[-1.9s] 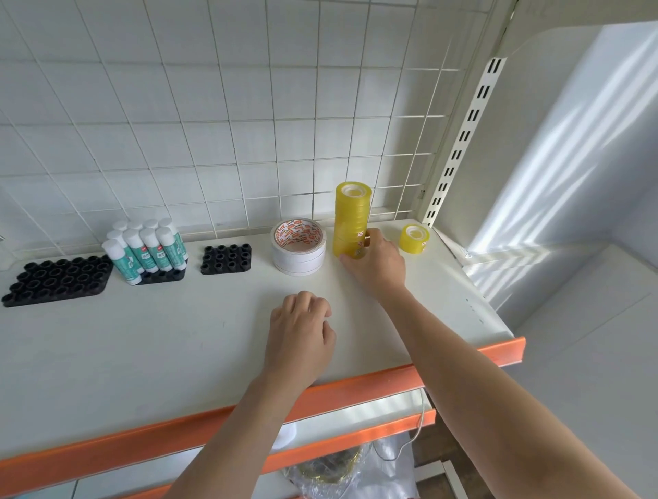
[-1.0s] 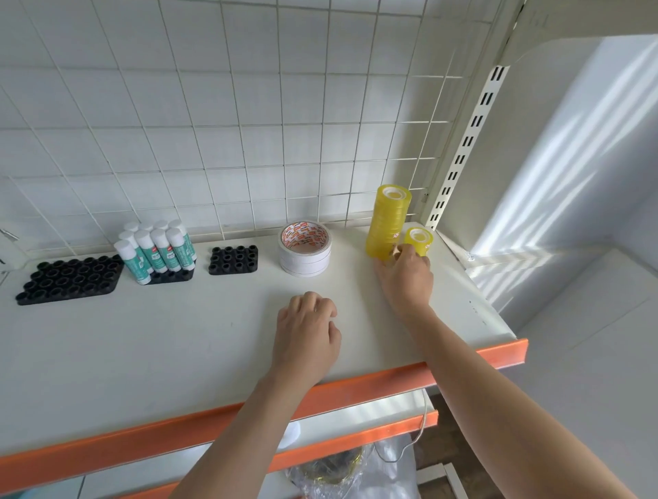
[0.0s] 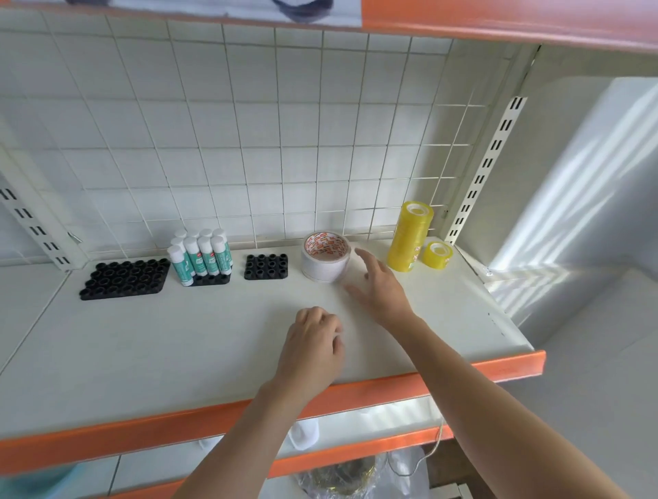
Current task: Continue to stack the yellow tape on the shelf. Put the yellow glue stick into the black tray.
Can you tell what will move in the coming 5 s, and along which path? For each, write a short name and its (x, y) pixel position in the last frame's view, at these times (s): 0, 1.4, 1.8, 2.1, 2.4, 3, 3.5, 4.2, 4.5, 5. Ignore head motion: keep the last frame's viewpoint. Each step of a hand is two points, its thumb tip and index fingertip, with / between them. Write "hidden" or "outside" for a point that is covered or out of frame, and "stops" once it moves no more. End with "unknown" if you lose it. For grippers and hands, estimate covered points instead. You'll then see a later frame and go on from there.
yellow glue stick: hidden hidden hidden hidden hidden outside outside hidden outside (148, 348)
green and white glue stick: hidden hidden hidden hidden hidden outside outside outside (174, 345) (210, 332)
left hand: (333, 338)/(336, 334) outside unknown
right hand: (344, 285)/(356, 250) (34, 400)/(69, 250) unknown

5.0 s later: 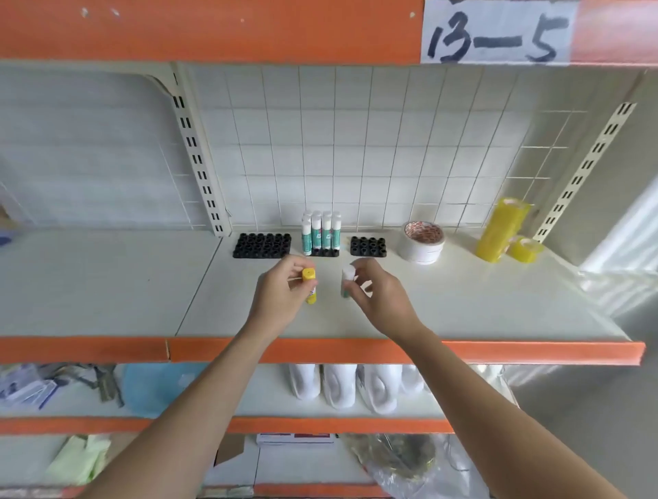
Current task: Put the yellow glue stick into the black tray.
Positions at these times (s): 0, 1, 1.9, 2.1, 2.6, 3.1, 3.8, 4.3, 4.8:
yellow glue stick: (309, 284) (291, 272) (294, 271) (294, 273) (294, 274) (294, 274) (294, 274) (294, 273) (265, 239)
green and white glue stick: (347, 281) (330, 270) (325, 271) (322, 266) (323, 239) (317, 237) stops
left hand: (310, 283)/(312, 270) (302, 279)/(297, 279) (299, 284)/(289, 286) (297, 286)/(288, 282) (277, 301)/(275, 292) (275, 300)/(274, 293) (258, 297)/(258, 297) (247, 303)/(252, 299) (229, 295)/(230, 290)
right hand: (345, 282)/(351, 275) (324, 278)/(334, 256) (322, 281)/(326, 255) (319, 278)/(322, 254) (316, 250)/(321, 234) (320, 237)/(317, 223) (317, 233)/(312, 226) (286, 274)/(285, 258) (260, 238)/(262, 226)

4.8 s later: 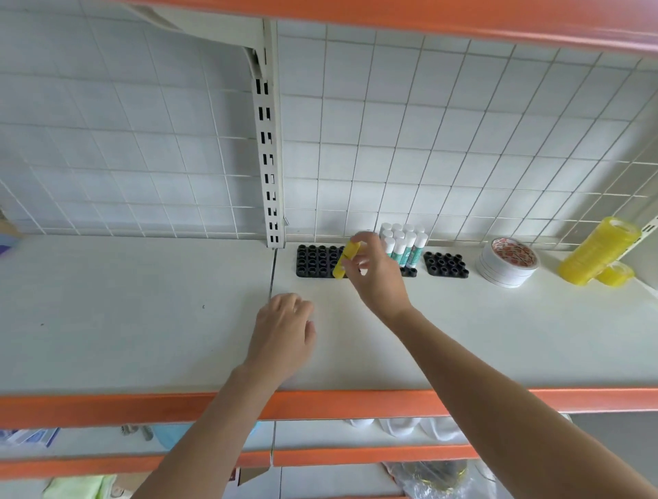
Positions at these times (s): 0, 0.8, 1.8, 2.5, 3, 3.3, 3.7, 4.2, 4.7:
yellow glue stick: (345, 259) (303, 234) stops
left hand: (305, 326)/(304, 320) (304, 324)/(302, 318) (305, 324)/(303, 321) (346, 306)/(336, 315) outside unknown
right hand: (344, 259)/(349, 245) (304, 228)/(303, 218) (318, 270)/(316, 259) (417, 288)/(417, 262) outside outside outside outside outside

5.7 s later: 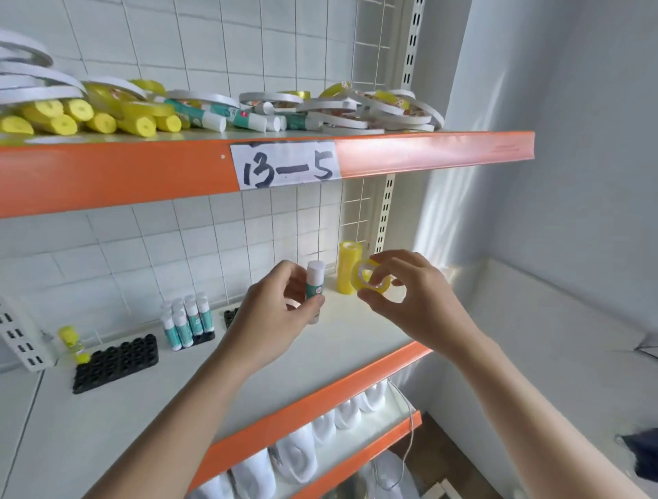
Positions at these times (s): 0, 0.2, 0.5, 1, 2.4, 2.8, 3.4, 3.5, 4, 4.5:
green and white glue stick: (315, 288) (287, 325) (252, 362) (229, 368) (196, 324) (193, 330) stops
small yellow tape roll: (370, 277) (326, 314) (289, 355) (272, 357) (221, 356) (221, 356) (221, 356) (227, 357) (250, 359) (340, 330)
left hand: (319, 299)/(314, 291) (291, 332)/(285, 328) (257, 371)/(246, 365) (230, 379)/(226, 374) (185, 396)/(182, 393) (185, 395)/(180, 394) (180, 401)/(175, 402) (181, 402)/(176, 401) (178, 403)/(172, 407) (303, 365)/(302, 373)
right hand: (359, 295)/(371, 287) (322, 326)/(332, 319) (288, 365)/(297, 358) (276, 361)/(275, 353) (194, 324)/(195, 318) (207, 326)/(192, 318) (204, 321)/(191, 315) (218, 338)/(208, 332) (273, 364)/(278, 352) (336, 342)/(341, 336)

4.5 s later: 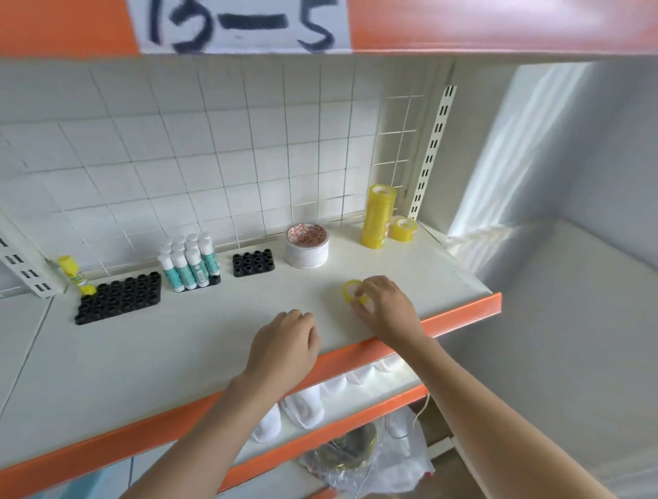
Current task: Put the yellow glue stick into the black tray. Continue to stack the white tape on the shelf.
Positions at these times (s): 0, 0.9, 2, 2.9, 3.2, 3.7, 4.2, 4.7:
small yellow tape roll: (356, 292) (429, 229) (409, 222) stops
left hand: (312, 324)/(310, 331) (370, 310)/(369, 315) (370, 307)/(371, 310) (369, 307)/(370, 310) (369, 307)/(370, 310) (372, 311)/(365, 309) (336, 258)/(334, 264) unknown
right hand: (354, 301)/(360, 294) (417, 244)/(422, 238) (401, 230)/(408, 225) (403, 234)/(409, 227) (403, 235)/(409, 226) (406, 248)/(413, 228) (377, 249)/(389, 205) (451, 15)/outside

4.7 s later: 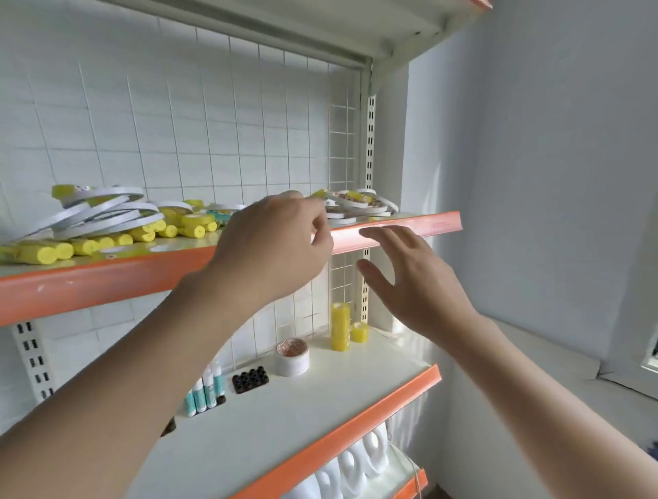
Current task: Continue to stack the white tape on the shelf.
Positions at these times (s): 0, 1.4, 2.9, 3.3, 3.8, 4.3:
small yellow tape roll: hidden (358, 193) (346, 374) stops
thin white tape roll: hidden (357, 202) (301, 381) (313, 384) (318, 382) (309, 352)
left hand: (324, 219)/(321, 229) (346, 197)/(344, 199) (298, 402)/(295, 400) (313, 400)/(309, 399) (313, 396)/(312, 394) (293, 411)/(291, 410)
right hand: (360, 259)/(361, 229) (365, 194)/(364, 195) (345, 386)/(350, 378) (349, 383)/(351, 376) (332, 394)/(329, 394) (322, 371)/(321, 363)

